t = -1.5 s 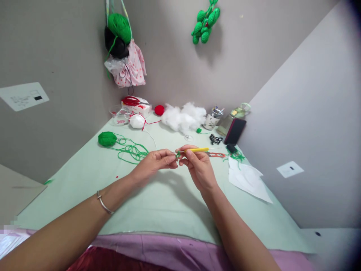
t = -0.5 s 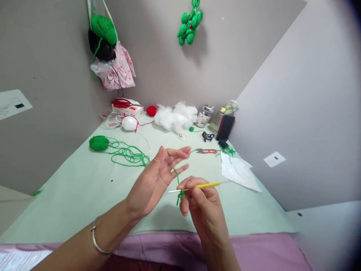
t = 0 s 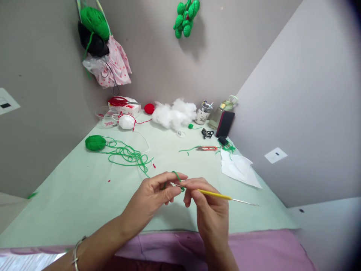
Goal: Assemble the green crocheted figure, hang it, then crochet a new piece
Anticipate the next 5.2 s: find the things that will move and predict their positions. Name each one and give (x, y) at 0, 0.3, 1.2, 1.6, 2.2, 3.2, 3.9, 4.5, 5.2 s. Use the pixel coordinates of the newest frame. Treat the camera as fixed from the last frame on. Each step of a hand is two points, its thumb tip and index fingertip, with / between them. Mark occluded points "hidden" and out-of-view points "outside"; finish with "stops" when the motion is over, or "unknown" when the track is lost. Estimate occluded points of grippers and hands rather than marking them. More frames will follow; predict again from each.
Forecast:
yellow-handled crochet hook: (212, 194) (208, 192) (208, 191) (208, 193) (207, 203) (206, 190) (188, 226) (211, 197) (208, 194)
left hand: (183, 187)/(187, 181) (181, 184)/(182, 173) (184, 190)/(183, 171) (183, 190)/(182, 170) (180, 184)/(180, 171) (184, 193)/(185, 176) (182, 186)/(182, 171) (182, 186)/(184, 178) (182, 189)/(185, 177)
right hand: (194, 189)/(187, 187) (190, 186)/(183, 184) (188, 186)/(182, 184) (188, 187)/(182, 185) (190, 192)/(183, 186) (191, 185)/(185, 185) (184, 200)/(175, 193) (191, 191)/(182, 189) (191, 188)/(185, 186)

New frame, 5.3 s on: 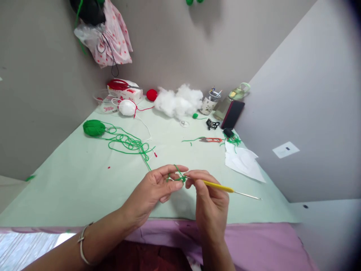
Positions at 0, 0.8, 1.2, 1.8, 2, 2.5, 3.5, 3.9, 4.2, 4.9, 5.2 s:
yellow-handled crochet hook: (216, 186) (213, 206) (228, 194) (195, 212) (219, 184) (216, 185) (211, 190) (216, 196) (185, 214) (206, 204) (218, 184)
small green crochet piece with working yarn: (183, 179) (178, 179) (178, 179) (177, 177) (176, 178) (175, 177) (179, 180) stops
left hand: (186, 181)/(189, 169) (180, 176)/(181, 166) (180, 178)/(183, 167) (179, 177)/(181, 163) (176, 174)/(179, 162) (178, 176)/(181, 163) (182, 179)/(183, 165) (179, 174)/(178, 164) (182, 177)/(184, 165) (182, 177)/(185, 167) (182, 179)/(185, 170)
right hand: (195, 178)/(188, 177) (189, 191)/(179, 185) (200, 185)/(191, 183) (185, 188)/(176, 180) (201, 179)/(192, 178) (195, 178)/(189, 177) (190, 179)/(183, 180) (193, 187)/(183, 185) (185, 189)/(173, 181) (187, 186)/(178, 181) (199, 178)/(192, 178)

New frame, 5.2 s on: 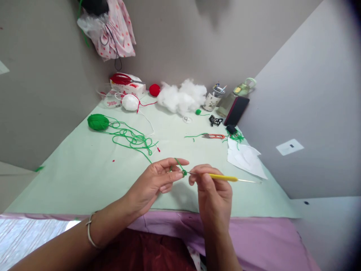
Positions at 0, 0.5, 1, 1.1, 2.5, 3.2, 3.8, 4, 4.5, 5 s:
yellow-handled crochet hook: (222, 178) (215, 172) (220, 174) (220, 172) (212, 181) (218, 180) (209, 187) (209, 182) stops
small green crochet piece with working yarn: (184, 173) (189, 173) (189, 176) (189, 175) (188, 176) (193, 178) (186, 176) (187, 177) (186, 178) (183, 178)
left hand: (186, 172)/(189, 164) (187, 176)/(189, 164) (186, 175)/(191, 165) (186, 177)/(191, 165) (186, 181)/(189, 162) (185, 188)/(193, 167) (188, 177)/(190, 161) (184, 173)/(187, 158) (187, 175)/(189, 161) (183, 172)/(187, 161)
right hand: (203, 172)/(196, 172) (203, 168)/(197, 169) (203, 170)/(197, 170) (204, 169)/(198, 170) (188, 178)/(193, 180) (194, 178)/(201, 182) (186, 178)/(189, 177) (189, 175)/(193, 176) (188, 175)/(192, 175) (186, 176)/(189, 178)

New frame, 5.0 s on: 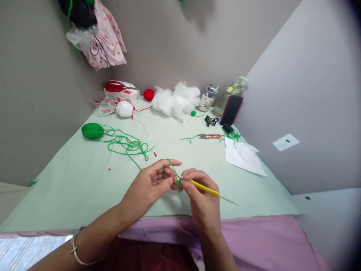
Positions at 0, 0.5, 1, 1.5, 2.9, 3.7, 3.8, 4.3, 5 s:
yellow-handled crochet hook: (203, 187) (201, 187) (200, 186) (199, 183) (204, 183) (204, 192) (202, 187) (207, 182) (214, 178)
small green crochet piece with working yarn: (178, 183) (178, 185) (178, 188) (180, 186) (182, 179) (180, 180) (180, 175) (177, 176) (178, 180)
left hand: (178, 176)/(182, 165) (179, 180)/(184, 165) (180, 185)/(187, 170) (180, 184)/(186, 168) (178, 174)/(180, 166) (181, 176)/(181, 163) (180, 173)/(180, 162) (180, 174)/(176, 152) (180, 175)/(179, 156)
right hand: (181, 181)/(184, 182) (178, 182)/(182, 183) (178, 184)/(183, 185) (181, 182)/(185, 183) (185, 178)/(188, 179) (184, 175)/(186, 179) (183, 175)/(185, 175) (188, 177)/(186, 175) (197, 176)/(189, 177)

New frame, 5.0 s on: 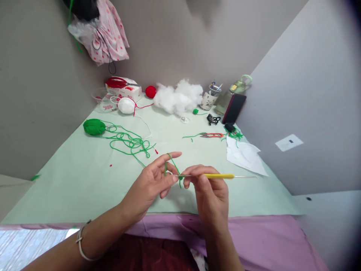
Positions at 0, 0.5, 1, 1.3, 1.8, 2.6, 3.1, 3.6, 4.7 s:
yellow-handled crochet hook: (217, 176) (211, 183) (221, 177) (209, 211) (212, 184) (209, 197) (207, 202) (214, 179) (212, 177)
left hand: (182, 173)/(182, 153) (183, 175)/(182, 155) (182, 173)/(182, 154) (176, 173)/(174, 153) (178, 174)/(179, 159) (182, 171)/(184, 162) (181, 175)/(184, 162) (181, 172)/(186, 166) (179, 171)/(180, 162)
right hand: (199, 174)/(191, 175) (192, 177)/(186, 177) (204, 176)/(192, 176) (185, 191)/(178, 183) (193, 178)/(184, 177) (187, 182)/(181, 177) (189, 182)/(183, 176) (194, 174)/(188, 172) (196, 172)/(189, 171)

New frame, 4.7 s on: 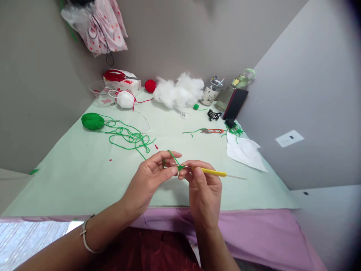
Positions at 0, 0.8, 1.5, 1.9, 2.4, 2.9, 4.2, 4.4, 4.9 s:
yellow-handled crochet hook: (212, 172) (217, 175) (213, 179) (223, 180) (215, 190) (193, 201) (215, 182) (203, 195) (217, 176)
right hand: (196, 167)/(189, 165) (197, 169)/(189, 168) (194, 168)/(187, 167) (198, 174)/(187, 170) (193, 176)/(185, 170) (185, 176)/(178, 168) (196, 173)/(187, 171) (187, 177)/(179, 170) (196, 169)/(188, 167)

